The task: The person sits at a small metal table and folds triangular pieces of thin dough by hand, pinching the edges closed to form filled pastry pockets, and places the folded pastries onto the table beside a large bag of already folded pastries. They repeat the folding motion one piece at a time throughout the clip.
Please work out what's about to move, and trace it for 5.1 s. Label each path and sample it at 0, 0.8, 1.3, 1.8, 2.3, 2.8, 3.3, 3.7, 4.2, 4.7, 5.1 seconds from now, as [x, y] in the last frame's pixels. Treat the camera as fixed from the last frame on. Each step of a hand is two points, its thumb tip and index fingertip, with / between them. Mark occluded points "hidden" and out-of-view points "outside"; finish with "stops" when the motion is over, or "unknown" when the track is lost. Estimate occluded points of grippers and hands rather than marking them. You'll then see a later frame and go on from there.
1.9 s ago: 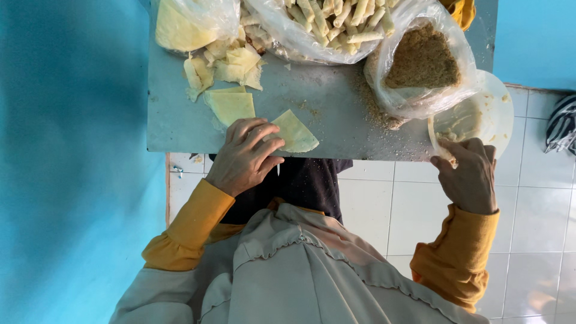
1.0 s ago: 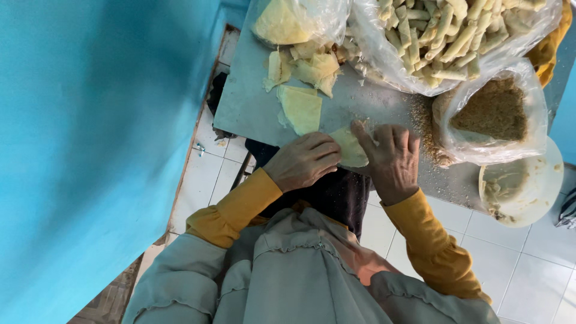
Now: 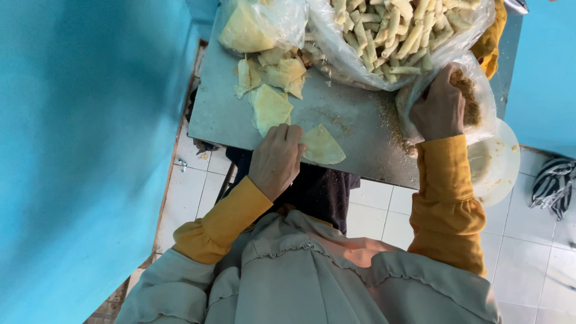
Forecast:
triangular dough wrapper: [321, 146] [319, 140] [321, 145] [326, 145] [323, 141] [323, 137] [328, 133] [325, 134] [323, 130] [327, 123] hidden
left hand: [304, 148]/[296, 140] [293, 152]/[295, 141] [303, 144]/[303, 137] [304, 166]/[317, 148] [313, 154]/[317, 145] [313, 157]/[318, 143] [320, 140]/[315, 133] [314, 143]/[313, 133] [312, 156]/[307, 139] [300, 116]/[293, 85] [257, 108]/[262, 85]
right hand: [409, 83]/[443, 67] [323, 153]/[319, 142] [344, 149]/[345, 136] [347, 153]/[343, 125] [322, 163]/[325, 131] [328, 147]/[329, 120] [332, 143]/[334, 106] [331, 140]/[336, 114] [327, 140]/[332, 120] [336, 132]/[339, 98] [419, 54]/[421, 24]

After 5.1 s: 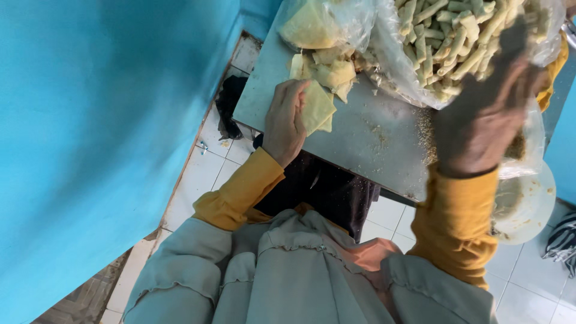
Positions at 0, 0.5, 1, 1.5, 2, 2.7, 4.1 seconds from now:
triangular dough wrapper: hidden hidden [356, 105] [358, 153] [354, 156] [360, 156] [361, 154]
left hand: [297, 104]/[308, 83] [312, 100]/[310, 91] [310, 105]/[303, 94] [334, 177]/[339, 155] [328, 171]/[332, 160] [331, 170]/[339, 163] [343, 160]/[339, 153]
right hand: [477, 78]/[489, 47] [332, 109]/[342, 87] [374, 110]/[382, 90] [383, 171]/[380, 158] [473, 241]/[480, 227] [389, 173]/[383, 152] [463, 116]/[493, 103]

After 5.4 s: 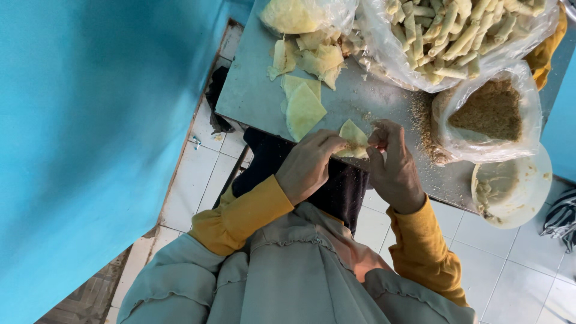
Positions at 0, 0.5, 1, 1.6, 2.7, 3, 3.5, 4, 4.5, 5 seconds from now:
triangular dough wrapper: [352, 140] [350, 138] [350, 138] [350, 137] [350, 139] [351, 138] [365, 130] [513, 110] [518, 106] [465, 95]
triangular dough wrapper: hidden hidden hidden hidden hidden hidden hidden hidden [543, 111] [513, 112]
left hand: [327, 155]/[342, 142] [333, 159]/[344, 144] [332, 159]/[341, 150] [334, 159]/[340, 151] [337, 160]/[338, 154] [339, 154]/[341, 143] [356, 146]/[361, 137] [509, 109]/[488, 110] [526, 89]/[517, 92] [462, 67]/[468, 77]
right hand: [375, 147]/[378, 124] [363, 151]/[361, 134] [366, 154]/[371, 125] [356, 149]/[371, 127] [367, 159]/[382, 143] [361, 146]/[376, 128] [373, 140]/[384, 126] [543, 114]/outside [554, 113]/outside [544, 118]/outside

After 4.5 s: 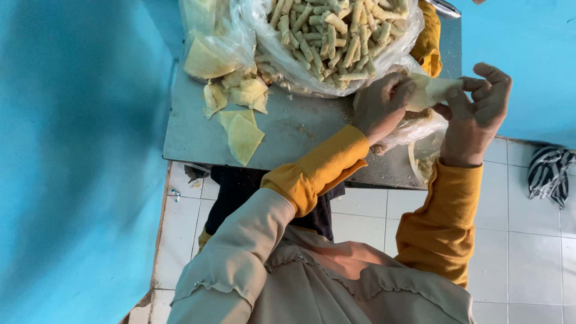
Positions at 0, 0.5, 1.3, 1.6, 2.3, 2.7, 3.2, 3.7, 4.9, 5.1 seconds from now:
triangular dough wrapper: [422, 91] [378, 93] [313, 141] [304, 150] [315, 152] stops
triangular dough wrapper: [439, 90] [420, 96] [349, 148] [333, 129] [276, 118] stops
left hand: [419, 76]/[417, 80] [366, 72]/[375, 78] [314, 161]/[302, 137] [296, 172]/[292, 163] [311, 181]/[327, 156] [293, 160]/[287, 152] [294, 161]/[287, 157] [286, 165]/[286, 160] [301, 178]/[310, 159] [302, 175]/[310, 160]
right hand: [451, 89]/[476, 67] [447, 95]/[469, 75] [366, 137]/[375, 115] [352, 122]/[361, 100] [392, 102]/[397, 90] [382, 108]/[398, 83] [332, 140]/[339, 122] [327, 159]/[329, 148] [323, 157]/[318, 134] [319, 157]/[317, 132]

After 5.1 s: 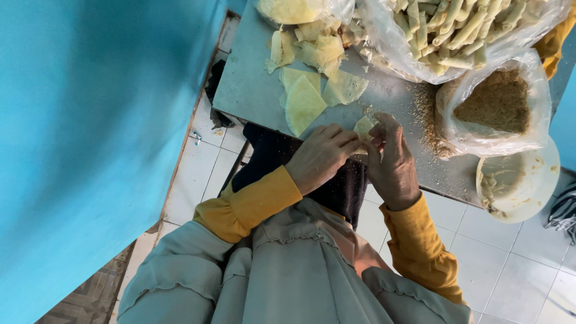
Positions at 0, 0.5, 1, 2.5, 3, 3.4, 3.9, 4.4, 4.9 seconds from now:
triangular dough wrapper: [364, 134] [363, 132] [362, 127] [365, 118] [360, 134] [364, 127] outside hidden hidden
triangular dough wrapper: [345, 87] [345, 87] [345, 87] [345, 87] [345, 87] [345, 87] [349, 89] [358, 126] [357, 132]
left hand: [346, 155]/[359, 142] [351, 151]/[357, 143] [353, 150]/[358, 137] [350, 136]/[352, 126] [346, 155]/[346, 140] [357, 134]/[353, 102] [335, 105]/[333, 101] [340, 156]/[344, 139] [334, 160]/[338, 147]
right hand: [371, 141]/[380, 114] [367, 143]/[371, 126] [366, 136]/[371, 105] [364, 135]/[373, 112] [365, 146]/[374, 129] [385, 143]/[383, 108] [467, 68]/[477, 33] [374, 155]/[371, 134] [470, 201]/[479, 181]

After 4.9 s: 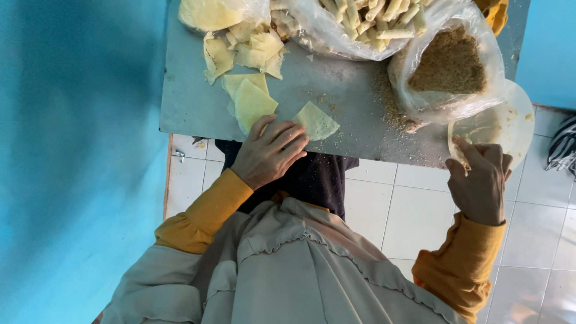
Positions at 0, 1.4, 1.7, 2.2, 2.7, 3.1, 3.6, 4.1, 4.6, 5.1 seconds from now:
left hand: [304, 154]/[305, 139] [312, 154]/[313, 138] [313, 152]/[314, 135] [312, 151]/[313, 135] [310, 152]/[312, 136] [311, 153]/[312, 137] [306, 133]/[295, 120] [292, 138]/[293, 122] [299, 134]/[301, 118] [308, 146]/[317, 125]
right hand: [451, 166]/[456, 145] [340, 121]/[322, 96] [346, 129]/[315, 101] [347, 130]/[321, 107] [343, 136]/[319, 124] [434, 71]/[439, 55] [454, 56]/[471, 45] [315, 123]/[313, 116] [342, 118]/[343, 109] [344, 126]/[335, 103]

